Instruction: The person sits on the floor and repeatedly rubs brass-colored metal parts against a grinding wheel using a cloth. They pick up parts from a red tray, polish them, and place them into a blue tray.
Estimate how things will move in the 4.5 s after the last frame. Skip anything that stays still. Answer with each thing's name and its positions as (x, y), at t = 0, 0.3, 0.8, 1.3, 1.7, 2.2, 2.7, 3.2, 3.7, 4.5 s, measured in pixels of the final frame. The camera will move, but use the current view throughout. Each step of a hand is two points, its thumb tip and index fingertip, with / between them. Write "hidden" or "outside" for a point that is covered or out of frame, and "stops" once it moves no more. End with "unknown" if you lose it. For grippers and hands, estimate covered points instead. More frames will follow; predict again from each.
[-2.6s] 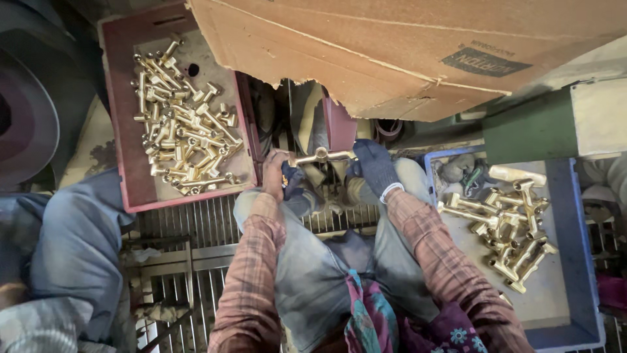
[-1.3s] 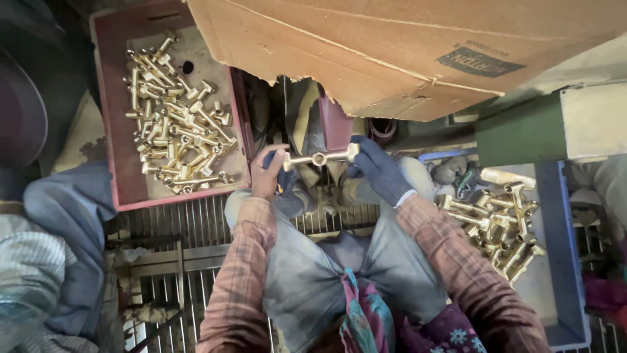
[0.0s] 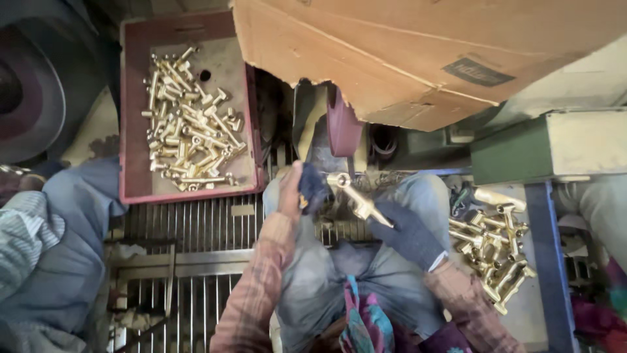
brass T-shaped pipe fitting: (361, 201) (373, 174) (365, 152) (362, 153) (372, 162) (364, 150) (359, 151) (331, 152) (327, 146) (328, 160)
dark blue polishing cloth: (312, 187) (327, 181) (333, 171) (339, 177) (335, 186) (333, 171) (323, 174) (290, 163) (295, 163) (289, 167)
left hand: (298, 166)/(308, 165) (325, 158)/(333, 162) (322, 143)/(323, 145) (325, 149)/(330, 151) (325, 158)/(330, 164) (321, 141)/(327, 146) (322, 148)/(324, 151) (295, 146)/(292, 144) (300, 139)/(299, 147) (300, 161)/(291, 148)
right hand: (371, 223)/(372, 207) (395, 176)/(396, 160) (380, 145)/(384, 140) (379, 140)/(380, 146) (391, 158)/(393, 155) (381, 148)/(384, 146) (381, 145)/(383, 157) (363, 152)/(357, 143) (361, 142)/(355, 140) (366, 160)/(360, 147)

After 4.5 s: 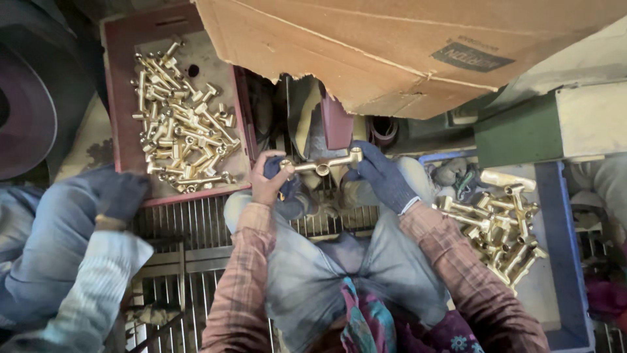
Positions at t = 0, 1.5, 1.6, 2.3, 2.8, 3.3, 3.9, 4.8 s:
brass T-shaped pipe fitting: (321, 166) (359, 152) (358, 151) (360, 150) (361, 153) (359, 148) (340, 167) (319, 154)
dark blue polishing cloth: (281, 176) (322, 171) (325, 170) (332, 171) (323, 175) (328, 166) (295, 179) (290, 173)
left hand: (292, 168)/(282, 156) (305, 145)/(314, 149) (307, 143)/(315, 144) (316, 145)/(326, 150) (306, 151)/(315, 151) (315, 138)/(324, 144) (304, 170)/(298, 161) (286, 139)/(289, 152)
right hand: (360, 164)/(353, 150) (377, 151)/(380, 138) (375, 148)/(379, 138) (375, 139)/(372, 143) (384, 157)/(385, 144) (376, 138)/(380, 144) (380, 170)/(371, 158) (355, 141)/(349, 152)

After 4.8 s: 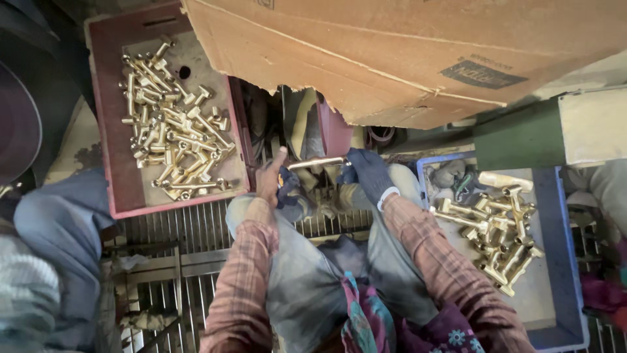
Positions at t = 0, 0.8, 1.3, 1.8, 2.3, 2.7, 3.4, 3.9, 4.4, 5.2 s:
brass T-shaped pipe fitting: (316, 162) (318, 166) (261, 155) (192, 142) stops
dark blue polishing cloth: (287, 184) (284, 185) (191, 148) (343, 263) (388, 279) (383, 267) (412, 244) (407, 281) (422, 229) (411, 268)
left hand: (282, 151)/(285, 163) (288, 164)/(288, 164) (218, 145)/(199, 139) (329, 241)/(331, 229) (380, 253)/(376, 238) (386, 250)/(382, 243) (393, 255)/(390, 236) (408, 270)/(412, 238) (454, 325)/(462, 294) (387, 249)/(408, 238)
right hand: (352, 152)/(346, 162) (354, 158)/(348, 161) (349, 199)/(347, 208) (352, 265)/(354, 233) (407, 270)/(405, 234) (439, 261)/(445, 228) (439, 263)/(435, 250) (433, 277)/(427, 235) (448, 249)/(440, 223) (437, 274)/(447, 236)

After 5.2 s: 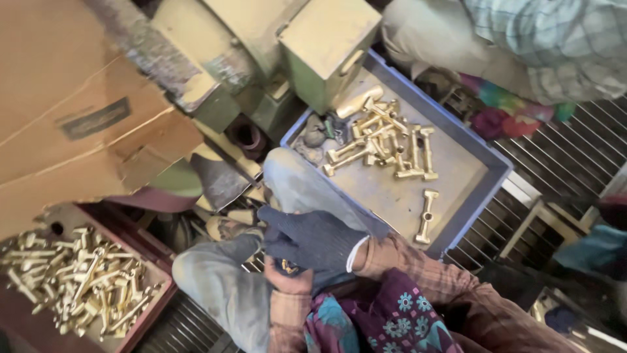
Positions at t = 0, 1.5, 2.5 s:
dark blue polishing cloth: (282, 251) (205, 272) (201, 291)
brass T-shaped pipe fitting: hidden (390, 142) (245, 214)
left hand: (270, 245)/(285, 221) (213, 260)/(200, 260) (207, 283)/(192, 278)
right hand: (276, 250)/(265, 214) (379, 152)/(387, 134) (257, 209)/(250, 192)

